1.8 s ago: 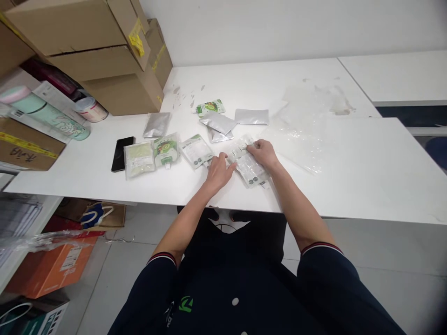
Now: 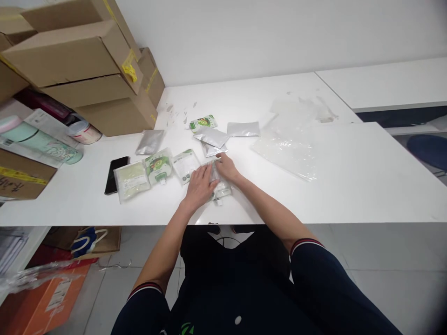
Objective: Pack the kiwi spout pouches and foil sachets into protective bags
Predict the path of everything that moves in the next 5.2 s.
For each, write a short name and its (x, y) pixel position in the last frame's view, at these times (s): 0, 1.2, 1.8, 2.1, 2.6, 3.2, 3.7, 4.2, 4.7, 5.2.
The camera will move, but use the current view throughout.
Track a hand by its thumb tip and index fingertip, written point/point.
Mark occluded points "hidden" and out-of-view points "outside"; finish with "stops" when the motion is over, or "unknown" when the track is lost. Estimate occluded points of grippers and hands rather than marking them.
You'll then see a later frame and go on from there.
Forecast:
kiwi spout pouch in clear bubble wrap: (219, 181) (210, 188) stops
clear bubble wrap bag: (293, 127) (266, 153) (235, 152) (225, 146) (218, 185) (215, 183) (215, 183) (217, 182) (207, 175) (212, 171)
silver foil sachet: (243, 129) hidden hidden hidden (240, 129) (260, 124) (239, 198) (241, 200) (226, 179) (228, 174)
left hand: (218, 179)/(213, 165) (222, 159)/(211, 144) (206, 167)/(212, 169) (180, 162)/(190, 164) (172, 163)/(173, 166) (188, 236)/(199, 218) (230, 223)/(241, 212) (214, 214)/(225, 205) (211, 188)/(216, 179) (217, 186)/(219, 172)
right hand: (217, 161)/(215, 157) (284, 118)/(274, 124) (264, 141)/(270, 142) (261, 155)/(258, 150) (249, 137)/(248, 127) (275, 139)/(268, 131) (262, 205)/(250, 194) (263, 202)/(251, 192) (237, 168)/(238, 165) (237, 165)/(237, 155)

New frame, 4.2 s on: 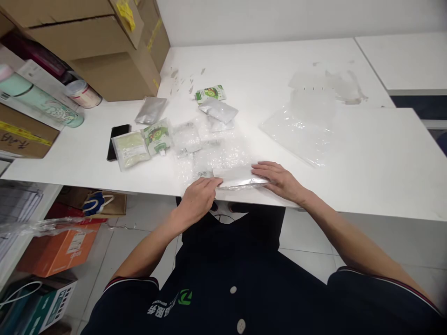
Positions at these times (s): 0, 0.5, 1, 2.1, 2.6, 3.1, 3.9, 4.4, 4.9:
clear bubble wrap bag: (217, 156) (208, 149) (214, 146) (229, 150) (225, 142) (236, 149) (242, 169) (231, 155) (210, 136)
silver foil sachet: (239, 177) (228, 155) (230, 151) (235, 156) (238, 153) (245, 169) (241, 173) (230, 158) (211, 139)
left hand: (211, 188)/(223, 181) (210, 163)/(216, 154) (217, 163)/(221, 148) (214, 141)/(214, 137) (232, 166)/(230, 152) (239, 163)/(242, 158) (240, 160)/(232, 142) (228, 147)/(214, 130) unknown
right hand: (262, 182)/(251, 172) (240, 146)/(241, 143) (241, 143)/(242, 132) (257, 157)/(255, 146) (242, 166)/(241, 149) (251, 151)/(246, 130) (253, 158)/(251, 156) (244, 135)/(244, 132) (258, 150)/(256, 153)

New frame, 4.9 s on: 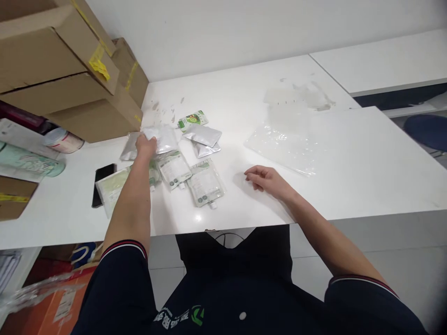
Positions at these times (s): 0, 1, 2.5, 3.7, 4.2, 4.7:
clear bubble wrap bag: (198, 166) (161, 140) stops
silver foil sachet: (199, 168) (162, 141) stops
clear bubble wrap bag: (286, 149) (253, 166) (252, 158) (254, 153) (258, 151) (258, 149)
silver foil sachet: (203, 136) (203, 136) (208, 138) (268, 172) (277, 179) (264, 159)
right hand: (249, 173)/(248, 174) (256, 191)/(252, 184) (269, 202)/(266, 193) (284, 178)/(290, 169) (294, 184)/(286, 177) (283, 156)/(284, 163)

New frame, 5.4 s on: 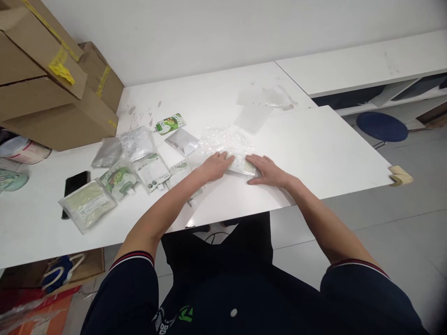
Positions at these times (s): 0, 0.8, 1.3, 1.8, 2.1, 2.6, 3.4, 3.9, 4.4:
clear bubble wrap bag: (227, 149) (223, 156) (214, 155) (214, 155) (223, 165) (227, 179) (235, 173) (285, 155) (294, 154)
silver foil sachet: (240, 164) (239, 160) (234, 159) (226, 165) (229, 180) (228, 184) (236, 176) (286, 156) (295, 155)
left hand: (220, 168)/(233, 159) (223, 171)/(235, 160) (224, 162)/(233, 160) (218, 151)/(216, 144) (221, 163)/(222, 155) (224, 168)/(218, 151) (230, 165)/(219, 162) (214, 173)/(215, 173) (210, 178)/(216, 174)
right hand: (248, 178)/(244, 159) (248, 161)/(253, 154) (244, 163)/(240, 156) (231, 176)/(230, 162) (236, 160)/(228, 148) (233, 164)/(229, 156) (235, 162)/(239, 162) (293, 144)/(300, 149) (254, 133)/(257, 123)

